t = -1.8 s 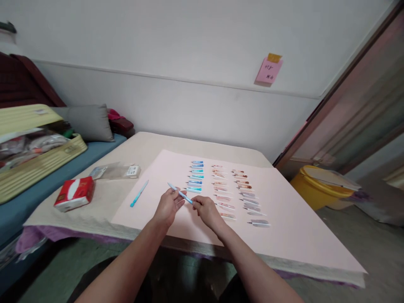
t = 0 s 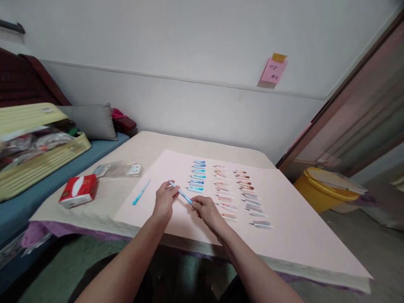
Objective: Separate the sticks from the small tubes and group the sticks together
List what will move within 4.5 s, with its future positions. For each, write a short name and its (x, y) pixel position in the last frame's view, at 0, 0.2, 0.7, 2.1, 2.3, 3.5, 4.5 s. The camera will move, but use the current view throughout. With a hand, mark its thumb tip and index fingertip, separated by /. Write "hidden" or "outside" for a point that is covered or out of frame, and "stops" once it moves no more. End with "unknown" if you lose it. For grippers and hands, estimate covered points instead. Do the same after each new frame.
blue pen: (182, 194) (182, 194) (184, 197) (150, 185) (149, 186) (146, 192) (146, 192)
left hand: (180, 186)/(175, 182) (180, 186)/(175, 181) (179, 185)/(175, 181) (151, 192)/(151, 193) (147, 192)/(148, 193) (167, 195)/(164, 189) (186, 194)/(185, 193)
right hand: (193, 204)/(190, 207) (192, 205)/(190, 205) (190, 204)/(189, 205) (197, 201)/(196, 204) (198, 201)/(197, 204) (205, 195)/(204, 197) (205, 197)/(201, 193)

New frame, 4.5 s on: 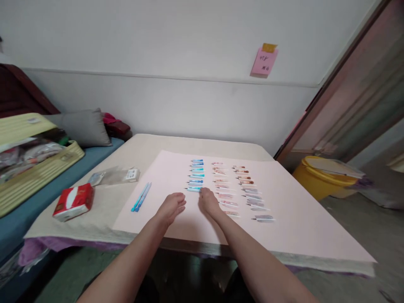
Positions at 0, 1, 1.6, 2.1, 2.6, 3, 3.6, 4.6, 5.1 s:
pale teal pen tube: (193, 190) (191, 196) (190, 196) (176, 201) (172, 196) (170, 193) (167, 189) (175, 191) (174, 192)
thin white pen refill: (193, 189) (193, 189) (193, 189) (192, 189) (187, 195) (181, 186) (178, 195) (182, 195) (182, 196)
left hand: (185, 196)/(184, 195) (184, 204)/(183, 204) (184, 204)/(184, 204) (178, 198)/(176, 198) (170, 192)/(170, 192) unknown
right hand: (205, 197)/(201, 193) (201, 195)/(199, 193) (196, 200)/(195, 197) (189, 195)/(190, 198) (197, 199)/(195, 197) (192, 192)/(189, 192) (189, 201)/(188, 205) (187, 201)/(188, 200) (185, 201)/(189, 198)

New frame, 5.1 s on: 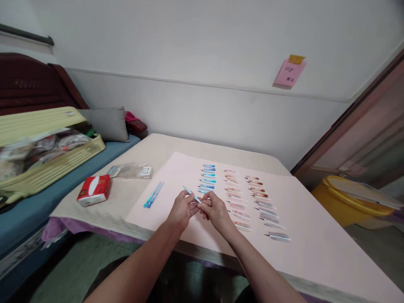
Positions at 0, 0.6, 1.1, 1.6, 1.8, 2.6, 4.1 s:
pale teal pen tube: (190, 193) (183, 191) (178, 188) (174, 189) (174, 190) (178, 190) (181, 187)
thin white pen refill: (196, 199) (189, 193) (184, 190) (181, 190) (181, 191) hidden hidden
teal pen tube: (206, 192) (206, 192) (204, 193) (198, 193) (198, 196) stops
left hand: (196, 193)/(193, 194) (186, 192)/(184, 191) (181, 189)/(180, 188) (178, 189)/(177, 186) (178, 189)/(177, 186) (183, 190)/(182, 191) (189, 187)/(186, 189)
right hand: (200, 203)/(203, 201) (213, 192)/(211, 196) (209, 198)/(208, 193) (206, 197)/(204, 198) (206, 199)/(204, 200) (203, 202)/(202, 204) (201, 204)/(200, 206)

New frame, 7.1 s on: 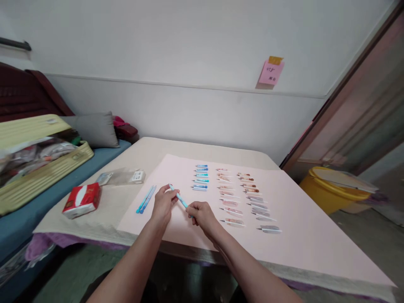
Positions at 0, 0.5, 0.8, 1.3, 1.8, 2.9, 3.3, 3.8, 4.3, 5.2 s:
pale teal pen tube: (174, 192) (175, 191) (175, 191) (177, 189) (176, 189) (154, 193) stops
teal pen tube: (184, 205) (185, 205) (185, 207) (187, 206) (184, 207) (147, 207) stops
left hand: (178, 189)/(173, 186) (182, 191)/(179, 193) (182, 191)/(179, 193) (187, 196)/(184, 197) (182, 197)/(181, 194) (169, 199)/(170, 197) (175, 203)/(168, 197) (172, 202)/(164, 198) (182, 201)/(177, 193) (190, 206)/(186, 195)
right hand: (188, 209)/(189, 215) (188, 209)/(189, 214) (187, 209)/(188, 214) (189, 203)/(189, 211) (187, 206)/(187, 209) (191, 209)/(191, 208) (193, 207)/(194, 206) (194, 207)/(194, 206) (209, 198)/(206, 199) (207, 195)/(207, 189)

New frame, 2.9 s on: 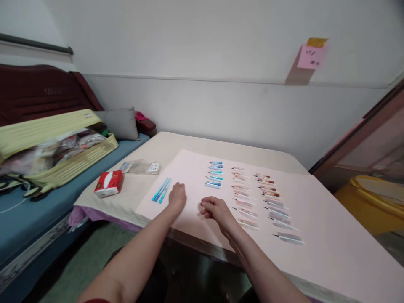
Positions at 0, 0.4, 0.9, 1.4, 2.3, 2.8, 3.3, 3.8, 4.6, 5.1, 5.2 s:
pale blue pen tube: (212, 186) (212, 186) (212, 186) (212, 186) (211, 186) (207, 191) (205, 195) (199, 195) (197, 194) (196, 191) (194, 188)
thin white pen refill: (211, 184) (211, 184) (211, 184) (211, 184) (211, 184) (206, 189) (205, 193) (199, 192) (196, 191) (199, 189) (202, 186)
left hand: (182, 191)/(182, 189) (187, 195)/(181, 189) (184, 194)/(177, 189) (194, 195)/(189, 186) (201, 200)/(198, 189) (203, 199)/(201, 195) (202, 202)/(202, 202) (203, 197)/(203, 199) (197, 192)/(198, 192) (197, 190)/(197, 190) (194, 188)/(194, 187)
right hand: (203, 203)/(202, 202) (205, 201)/(205, 201) (206, 201)/(206, 201) (222, 195)/(218, 196) (220, 192)/(220, 186) (214, 195)/(213, 194) (213, 200)/(212, 197) (206, 199)/(206, 197) (209, 200)/(205, 198) (209, 196)/(205, 195) (213, 193)/(208, 192)

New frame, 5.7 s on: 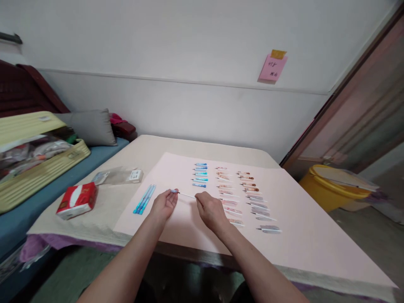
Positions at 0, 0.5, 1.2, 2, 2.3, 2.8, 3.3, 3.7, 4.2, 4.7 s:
pale blue pen tube: (174, 191) (182, 192) (182, 194) (179, 196) (171, 191) (167, 186) (163, 188) (165, 189) (170, 190) (172, 188)
thin white pen refill: (187, 196) (189, 197) (188, 199) (186, 200) (179, 193) (176, 188) (171, 188) (175, 191) hidden hidden
blue pen tube: (199, 185) (199, 185) (199, 185) (199, 185) (199, 185) (197, 184) (191, 189) (189, 193) (186, 196) (187, 199)
left hand: (172, 190)/(171, 189) (181, 191)/(179, 191) (184, 193)/(182, 194) (182, 196)/(179, 196) (175, 191)/(173, 190) (169, 186)/(166, 185) (166, 188)/(164, 186) (168, 189)/(166, 187) (173, 189)/(171, 191) (177, 188)/(175, 189)
right hand: (199, 200)/(197, 201) (195, 202)/(192, 201) (196, 203)/(194, 206) (192, 204)/(193, 204) (200, 192)/(199, 195) (201, 191)/(201, 183) (197, 192)/(195, 192) (197, 197)/(194, 197) (195, 200)/(191, 200) (194, 203)/(191, 205)

